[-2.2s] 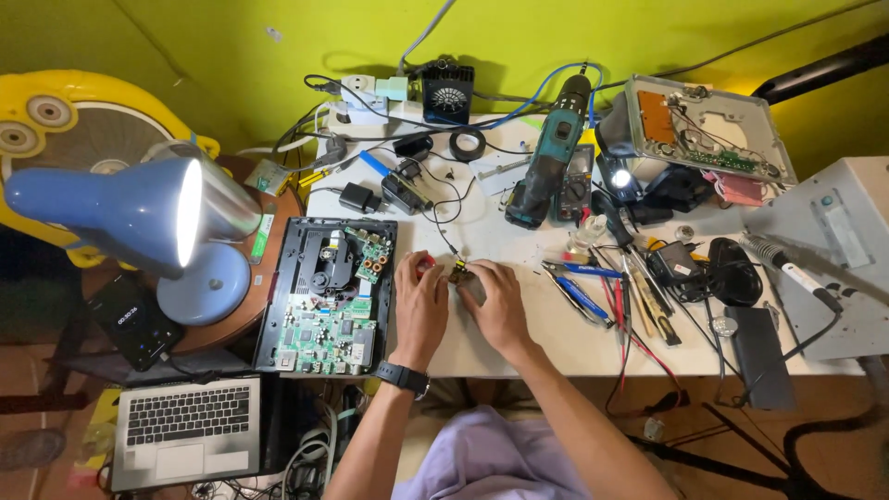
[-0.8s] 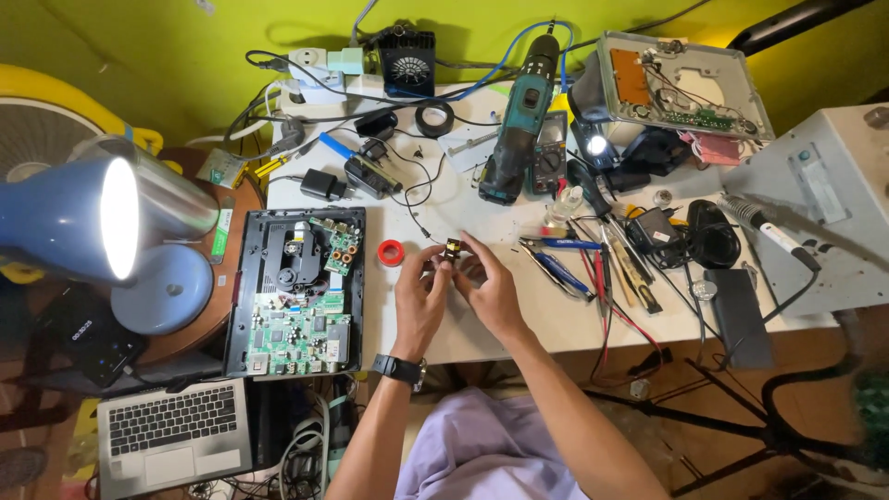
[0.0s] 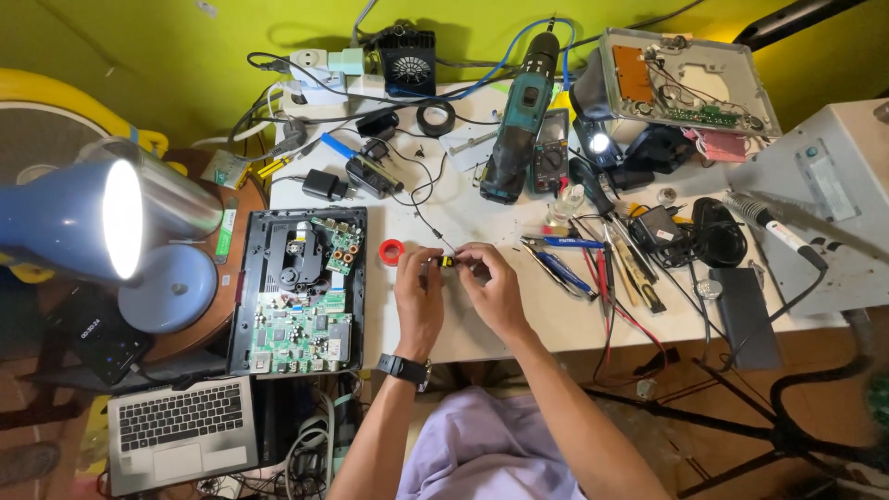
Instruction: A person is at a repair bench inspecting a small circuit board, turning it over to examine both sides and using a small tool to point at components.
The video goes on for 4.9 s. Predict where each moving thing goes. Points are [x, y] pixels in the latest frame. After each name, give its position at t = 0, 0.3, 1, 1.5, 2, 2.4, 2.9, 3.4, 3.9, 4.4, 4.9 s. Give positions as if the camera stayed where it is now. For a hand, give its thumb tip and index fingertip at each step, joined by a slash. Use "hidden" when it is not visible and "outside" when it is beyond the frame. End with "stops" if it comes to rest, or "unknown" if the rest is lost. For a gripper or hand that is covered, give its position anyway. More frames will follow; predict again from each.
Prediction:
small brown circuit board with yellow transformer: [446, 261] [445, 262] [466, 273] [450, 266] [450, 266] [458, 253] [456, 253] [455, 253] [454, 253] [447, 258] [447, 258]
blue-handled cutting pliers: [554, 256] [554, 256] [556, 256] [523, 263] [543, 261] stops
teal cordless drill: [524, 111] [524, 111] [524, 111] [524, 111] [524, 111] [523, 110] [496, 158] [484, 150] [535, 113] stops
open black DVD player chassis: [300, 292] [300, 292] [300, 292] [300, 292] [300, 292] [300, 292] [300, 292] [300, 292] [300, 292] [308, 290] [308, 274]
left hand: [430, 264]/[437, 250] [428, 262]/[438, 251] [458, 270]/[466, 260] [512, 251]/[522, 236] [502, 253]/[515, 241] [458, 266]/[465, 253] [430, 267]/[441, 243] [440, 263]/[449, 242] [443, 265]/[451, 241] [279, 247]/[264, 237] [221, 276]/[230, 258]
right hand: [457, 263]/[458, 255] [459, 263]/[459, 258] [558, 284]/[565, 259] [531, 289]/[526, 271] [524, 231]/[543, 197] [489, 143]/[542, 113] [455, 170]/[457, 168] [452, 177]/[495, 140] [497, 144]/[523, 135] [394, 278]/[399, 261] [357, 290]/[373, 257]

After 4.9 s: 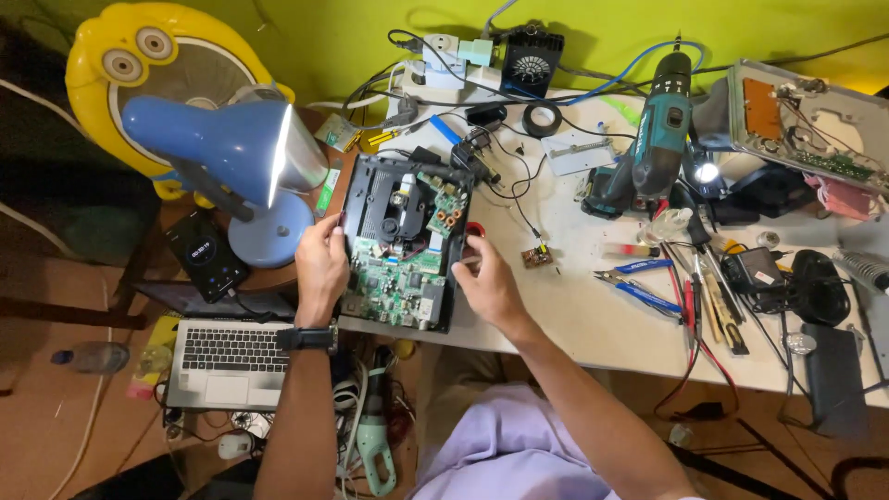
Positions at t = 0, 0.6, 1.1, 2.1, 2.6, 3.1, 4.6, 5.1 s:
open black DVD player chassis: [400, 246] [521, 108] [415, 276] [391, 275] [394, 277] [412, 264] stops
tiny electronic component: hidden hidden hidden hidden [442, 189] [494, 219] [568, 261] [563, 271]
left hand: [335, 230]/[343, 217] [418, 79]/[425, 51] [351, 257]/[351, 253] [330, 253]/[332, 254] [336, 252]/[333, 251] [403, 245]/[411, 234] [562, 267]/[567, 260] [563, 279]/[566, 270]
right hand: [450, 269]/[466, 242] [623, 118]/[623, 88] [468, 302]/[479, 259] [441, 245]/[452, 232] [438, 199]/[444, 202] [499, 206]/[497, 206] [577, 268]/[571, 262] [564, 278]/[562, 274]

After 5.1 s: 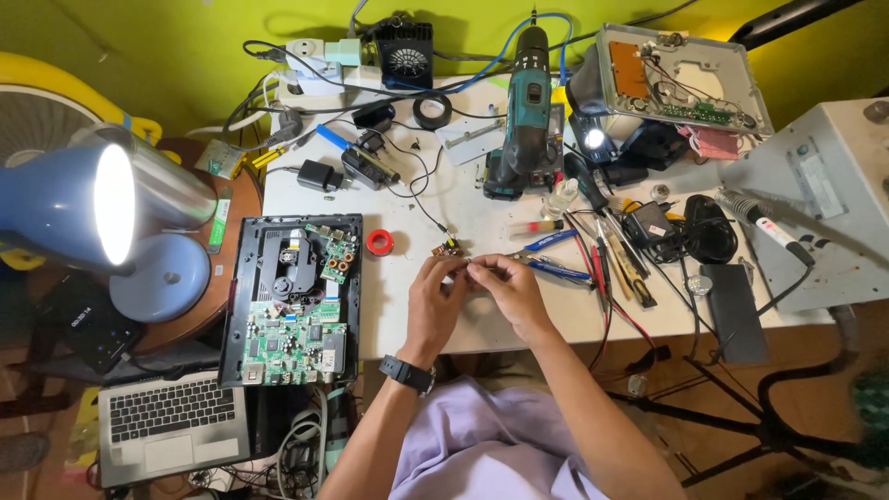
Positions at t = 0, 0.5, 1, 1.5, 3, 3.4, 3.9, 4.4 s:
tiny electronic component: [465, 262] [486, 261] [481, 259] [495, 271] hidden hidden hidden hidden
left hand: [465, 271]/[467, 261] [479, 262]/[481, 259] [477, 255]/[482, 258] [510, 268]/[510, 270] [551, 230]/[551, 228] stops
right hand: [467, 270]/[466, 266] [490, 270]/[485, 258] [543, 248]/[541, 238] [548, 157]/[558, 149] [574, 134]/[577, 115] [564, 137]/[565, 130] stops

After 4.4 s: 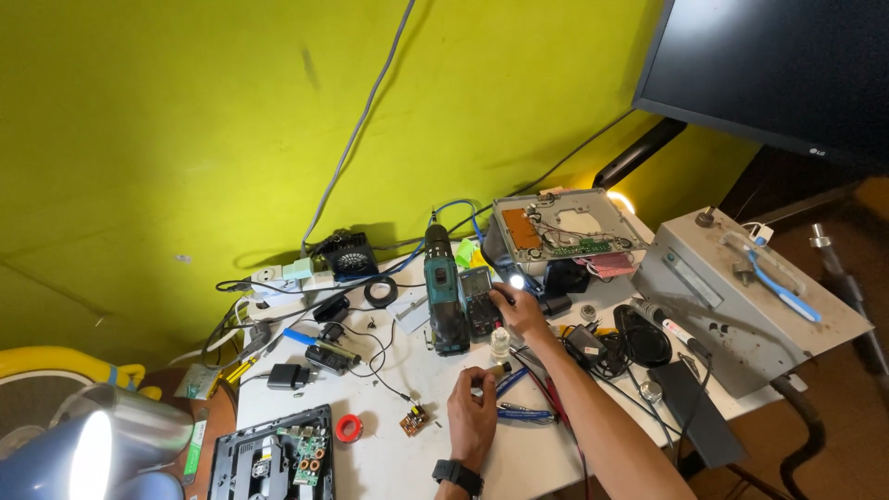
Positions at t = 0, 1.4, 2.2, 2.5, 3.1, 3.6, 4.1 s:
red and black multimeter probes: [547, 389] [543, 378] [536, 377] [482, 397] [458, 417] stops
tiny electronic component: hidden hidden hidden [464, 394] [444, 407] stops
left hand: [489, 376]/[490, 377] [486, 380]/[490, 372] [480, 380]/[476, 371] [460, 396]/[462, 388] [443, 411]/[440, 399] stops
right hand: [488, 291]/[493, 283] [541, 357]/[535, 346] [535, 387]/[535, 362] [476, 402]/[475, 374] [457, 421]/[456, 398] [459, 425]/[459, 407] [464, 423]/[464, 405]

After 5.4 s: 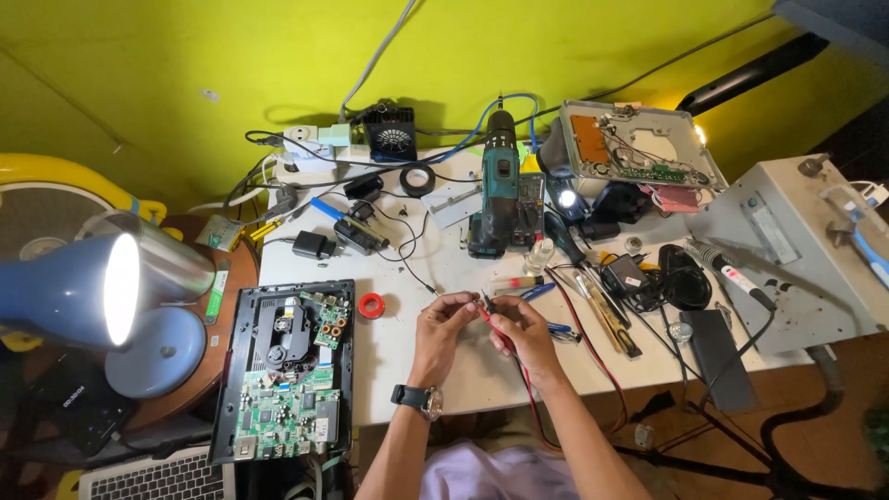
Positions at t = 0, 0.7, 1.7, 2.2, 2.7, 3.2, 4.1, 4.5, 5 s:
left hand: [474, 306]/[471, 296] [476, 309]/[470, 297] [480, 309]/[470, 296] [476, 307]/[470, 297] [480, 308]/[482, 294] [471, 300]/[473, 294] [489, 312]/[487, 303] stops
right hand: [494, 318]/[494, 303] [489, 319]/[492, 304] [488, 322]/[495, 302] [491, 317]/[490, 299] [497, 318]/[492, 298] [492, 321]/[486, 300] [496, 327]/[500, 317] [498, 333]/[496, 330] [506, 331]/[496, 313]

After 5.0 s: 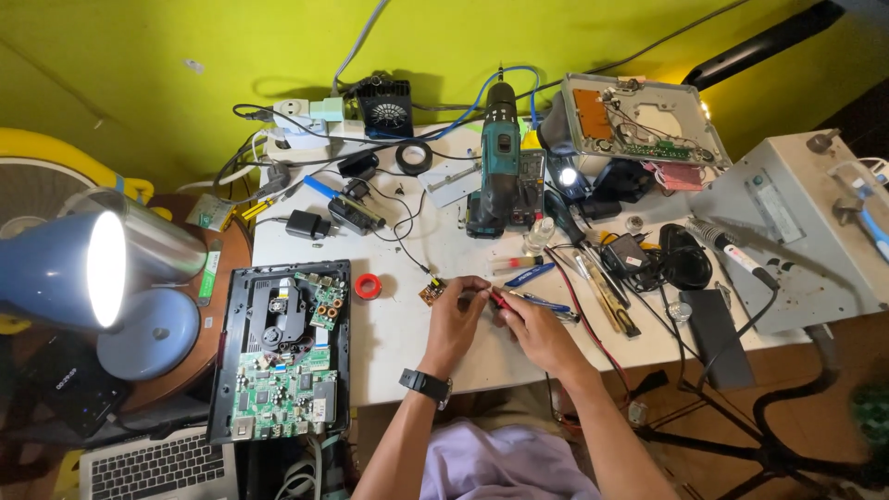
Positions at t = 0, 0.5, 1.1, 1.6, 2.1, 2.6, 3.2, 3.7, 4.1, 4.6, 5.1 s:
red and black multimeter probes: [503, 303] [503, 309] [506, 321] [498, 316] [512, 305] [519, 303] [511, 300] [520, 298] stops
left hand: [485, 293]/[485, 284] [486, 295]/[484, 289] [476, 286]/[472, 285] [473, 288]/[470, 289] [476, 292]/[473, 287] [481, 294]/[480, 290] [476, 287]/[473, 281] [469, 285]/[472, 276] [467, 284]/[471, 275] [475, 287]/[480, 282] [479, 288]/[482, 284]
right hand: [504, 314]/[495, 295] [503, 323]/[502, 335] [481, 351]/[469, 350] [496, 326]/[508, 316] [509, 299]/[515, 297] [514, 299]/[515, 290] [501, 295]/[502, 280] [519, 295]/[517, 288] [522, 297]/[522, 292] [520, 293]/[520, 287] [517, 291]/[517, 287]

